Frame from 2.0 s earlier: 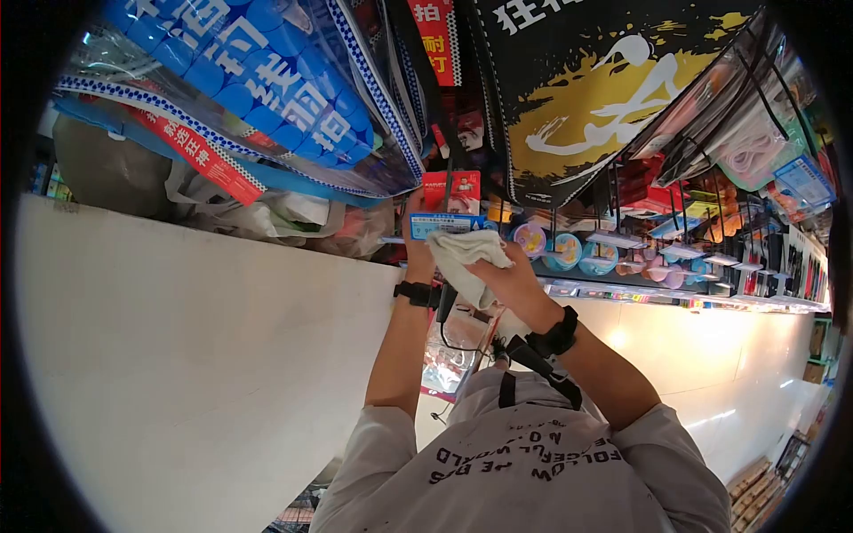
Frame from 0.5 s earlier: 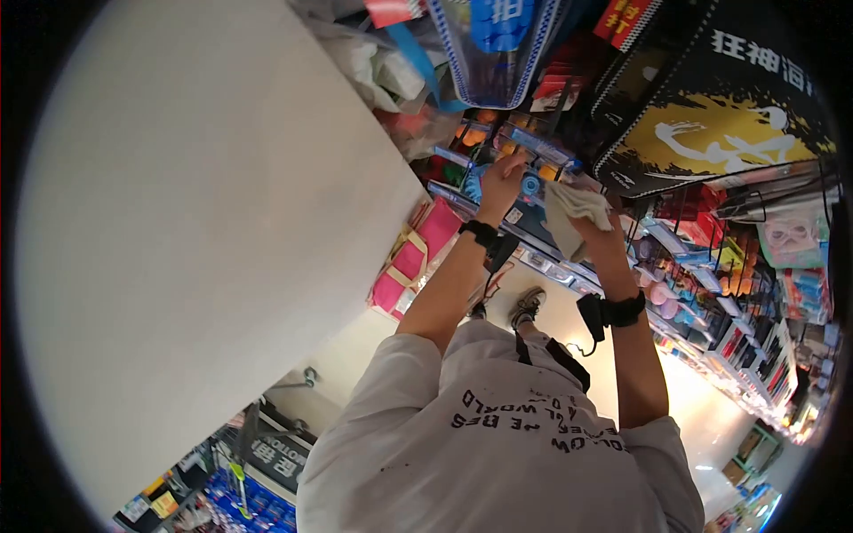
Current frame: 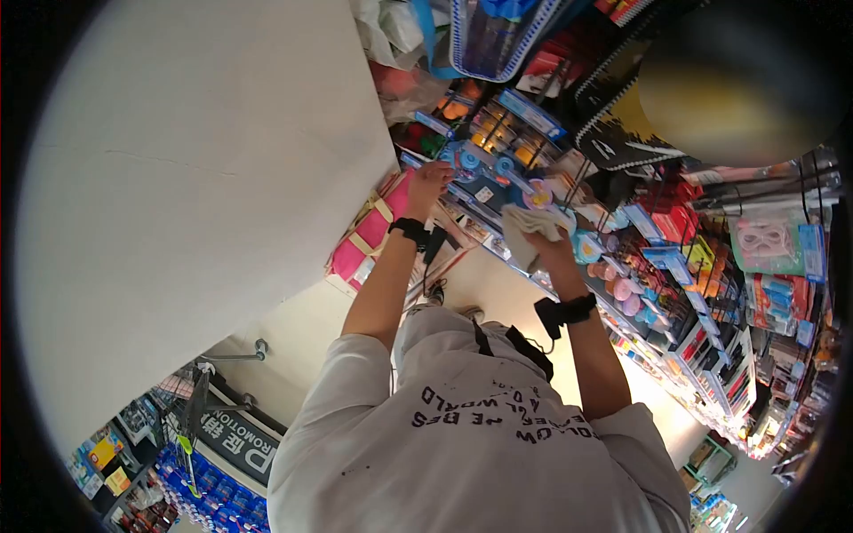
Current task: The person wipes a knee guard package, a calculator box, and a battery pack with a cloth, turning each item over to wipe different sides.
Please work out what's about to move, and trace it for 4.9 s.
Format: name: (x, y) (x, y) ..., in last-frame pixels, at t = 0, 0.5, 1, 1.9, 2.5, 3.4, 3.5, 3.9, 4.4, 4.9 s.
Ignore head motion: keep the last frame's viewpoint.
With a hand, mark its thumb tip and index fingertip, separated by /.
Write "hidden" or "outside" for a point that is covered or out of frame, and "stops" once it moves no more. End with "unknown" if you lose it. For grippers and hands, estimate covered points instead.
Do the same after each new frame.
white cloth: (530, 229) (586, 335) (629, 403) (658, 329) (645, 360) (637, 356) (641, 358) (623, 354) stops
red battery pack: hidden (627, 246) (627, 246) (627, 246) (657, 212) (611, 237) (605, 249) (595, 279) (593, 280) (599, 275)
left hand: (440, 166)/(450, 166) (549, 296)/(547, 300) (628, 358)/(628, 357) (659, 320)/(664, 313) (661, 313)/(666, 307) (635, 339)/(641, 333) (631, 342)/(636, 335) (624, 346)/(625, 342) stops
right hand: (524, 233)/(528, 221) (592, 336)/(590, 328) (630, 404)/(630, 398) (657, 330)/(663, 324) (643, 361)/(645, 354) (636, 356)/(642, 352) (637, 358)/(644, 355) (623, 352)/(630, 352) stops

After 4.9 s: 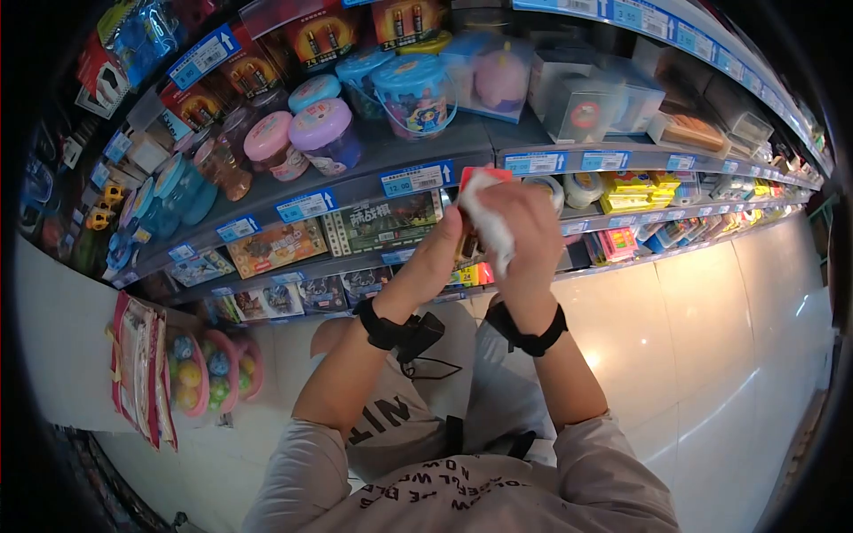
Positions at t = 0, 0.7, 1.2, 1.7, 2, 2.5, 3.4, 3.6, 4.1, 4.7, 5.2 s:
white cloth: (488, 223) (482, 236) (503, 225) (484, 258) (489, 233) (484, 233) (481, 236) (469, 257) (472, 246) (453, 235) (438, 257)
red battery pack: (476, 211) (461, 219) (471, 227) (450, 209) (447, 203) (439, 200) (455, 189) (436, 185) (438, 181) (448, 196) (424, 183)
left hand: (446, 201)/(491, 195) (444, 203)/(478, 190) (460, 210)/(482, 201) (426, 187)/(462, 185) (421, 185)/(451, 183) (410, 183)/(448, 177) (448, 219)/(450, 157) (429, 211)/(432, 149) (430, 205)/(442, 150) (402, 189)/(466, 170) (383, 175)/(442, 153)
right hand: (486, 218)/(487, 194) (487, 230)/(483, 213) (506, 229)/(498, 209) (491, 263)/(481, 242) (494, 235)/(486, 213) (485, 235)/(477, 208) (471, 238)/(473, 200) (458, 258)/(454, 225) (466, 243)/(461, 219) (459, 243)/(450, 211) (437, 255)/(427, 224)

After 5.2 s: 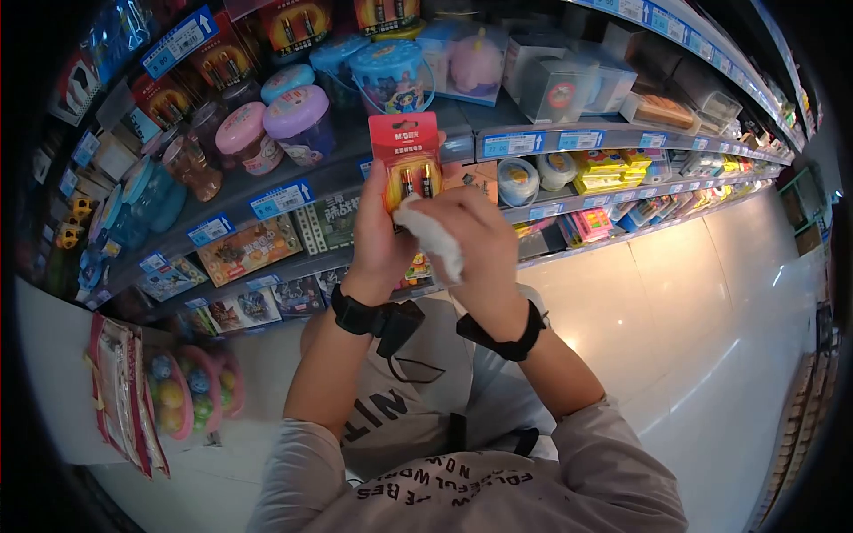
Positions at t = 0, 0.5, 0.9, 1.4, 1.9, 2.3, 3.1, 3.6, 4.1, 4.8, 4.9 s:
white cloth: (431, 237) (428, 226) (459, 229) (523, 207) (493, 229) (494, 198) (480, 189) (500, 162) (447, 233) (455, 190) (432, 232)
red battery pack: (407, 165) (447, 173) (411, 172) (447, 169) (484, 194) (472, 206) (461, 179) (459, 177) (464, 174) (447, 174) (447, 174)
left hand: (369, 155)/(427, 132) (382, 164)/(456, 152) (385, 161)/(429, 134) (417, 157)/(439, 144) (460, 181)/(491, 174) (438, 179)/(487, 171) (412, 165)/(470, 151) (419, 162)/(463, 147) (413, 161)/(470, 148) (403, 166)/(447, 148) (402, 163)/(444, 146)
right hand: (427, 236)/(418, 202) (434, 229)/(427, 199) (455, 243)/(452, 212) (509, 207)/(515, 184) (480, 232)/(489, 204) (499, 203)/(494, 170) (483, 194)/(478, 165) (505, 166)/(505, 142) (452, 233)/(445, 205) (462, 194)/(461, 162) (441, 224)/(429, 196)

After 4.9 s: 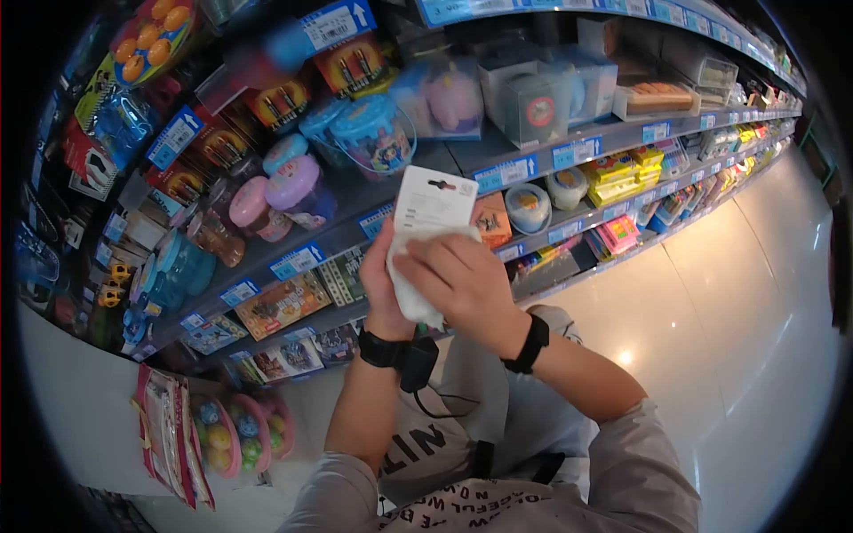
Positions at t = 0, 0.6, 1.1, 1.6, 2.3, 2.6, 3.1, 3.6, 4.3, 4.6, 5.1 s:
white cloth: (417, 282) (455, 203) (443, 262) (430, 262) (422, 118) (360, 89) (368, 31) (377, 21) (375, 72) (370, 81) (297, 115)
red battery pack: (432, 221) (429, 224) (429, 224) (425, 223) (316, 187) (297, 160) (319, 95) (348, 54) (356, 58) stops
left hand: (385, 220)/(426, 194) (383, 224)/(424, 192) (379, 226)/(423, 194) (381, 228)/(420, 198) (296, 174)/(298, 150) (261, 163)/(270, 130) (284, 106)/(290, 96) (313, 64)/(316, 64) (331, 52)/(329, 60) (328, 59)/(326, 80) (262, 125)/(245, 107)
right hand: (427, 273)/(407, 249) (466, 208)/(457, 181) (448, 260)/(439, 232) (427, 261)/(415, 229) (409, 117)/(398, 89) (340, 77)/(337, 57) (352, 7)/outside outside (356, 46)/(361, 33) (355, 63)/(355, 51) (284, 107)/(280, 101)

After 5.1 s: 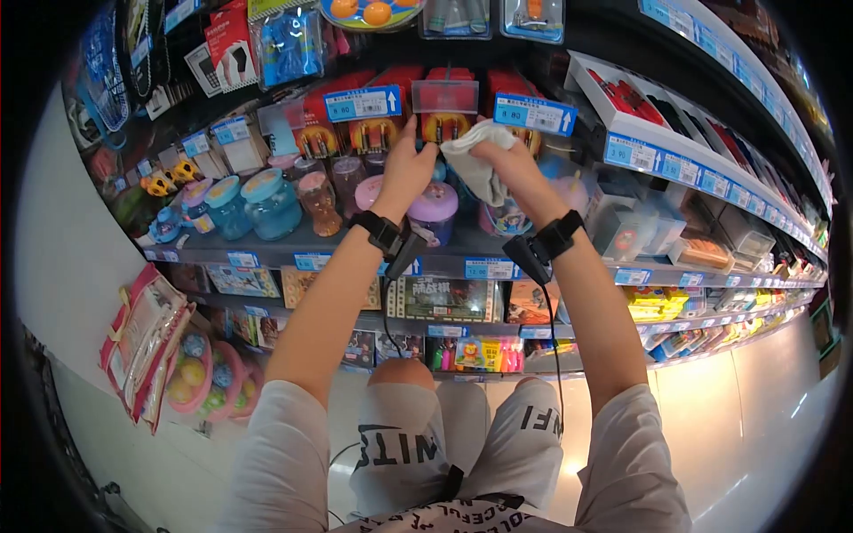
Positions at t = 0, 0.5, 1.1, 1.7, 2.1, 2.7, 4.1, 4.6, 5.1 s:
white cloth: (477, 157) (476, 154) (519, 185) (579, 304) (590, 316) (559, 333) (574, 324) (560, 327) (569, 328)
red battery pack: (445, 120) (443, 125) (439, 147) (551, 300) (549, 313) (533, 334) (545, 319) (544, 319) (551, 316)
left hand: (431, 141)/(418, 115) (423, 133)/(418, 121) (424, 136)/(430, 125) (565, 296)/(567, 267) (556, 295)/(562, 290) (543, 313)/(549, 314) (543, 300)/(556, 303) (540, 292)/(562, 299) (550, 299)/(564, 294)
right hand: (473, 146)/(466, 136) (478, 140)/(468, 130) (522, 170)/(514, 157) (570, 305)/(586, 285) (585, 317)/(594, 297) (559, 332)/(570, 314) (569, 322)/(578, 305) (556, 327)/(566, 310) (565, 326)/(575, 310)

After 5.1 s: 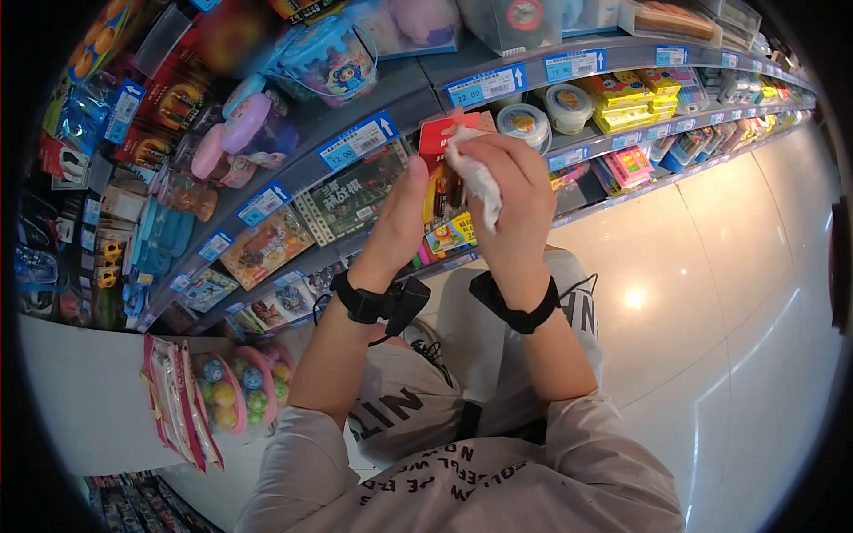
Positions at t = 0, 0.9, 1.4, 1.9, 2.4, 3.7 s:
white cloth: (476, 176) (475, 183) (465, 190) (462, 192) (450, 208) (459, 208)
red battery pack: (445, 168) (432, 173) (434, 174) (430, 174) (435, 197) (429, 188)
left hand: (404, 149)/(458, 126) (388, 156)/(448, 126) (398, 155)/(446, 131) (392, 140)/(450, 119) (391, 135)/(468, 149) (412, 147)/(456, 156)
right hand: (469, 174)/(469, 145) (467, 185)/(462, 155) (460, 193)/(454, 168) (453, 191)/(449, 168) (449, 214)/(435, 199) (467, 208)/(444, 195)

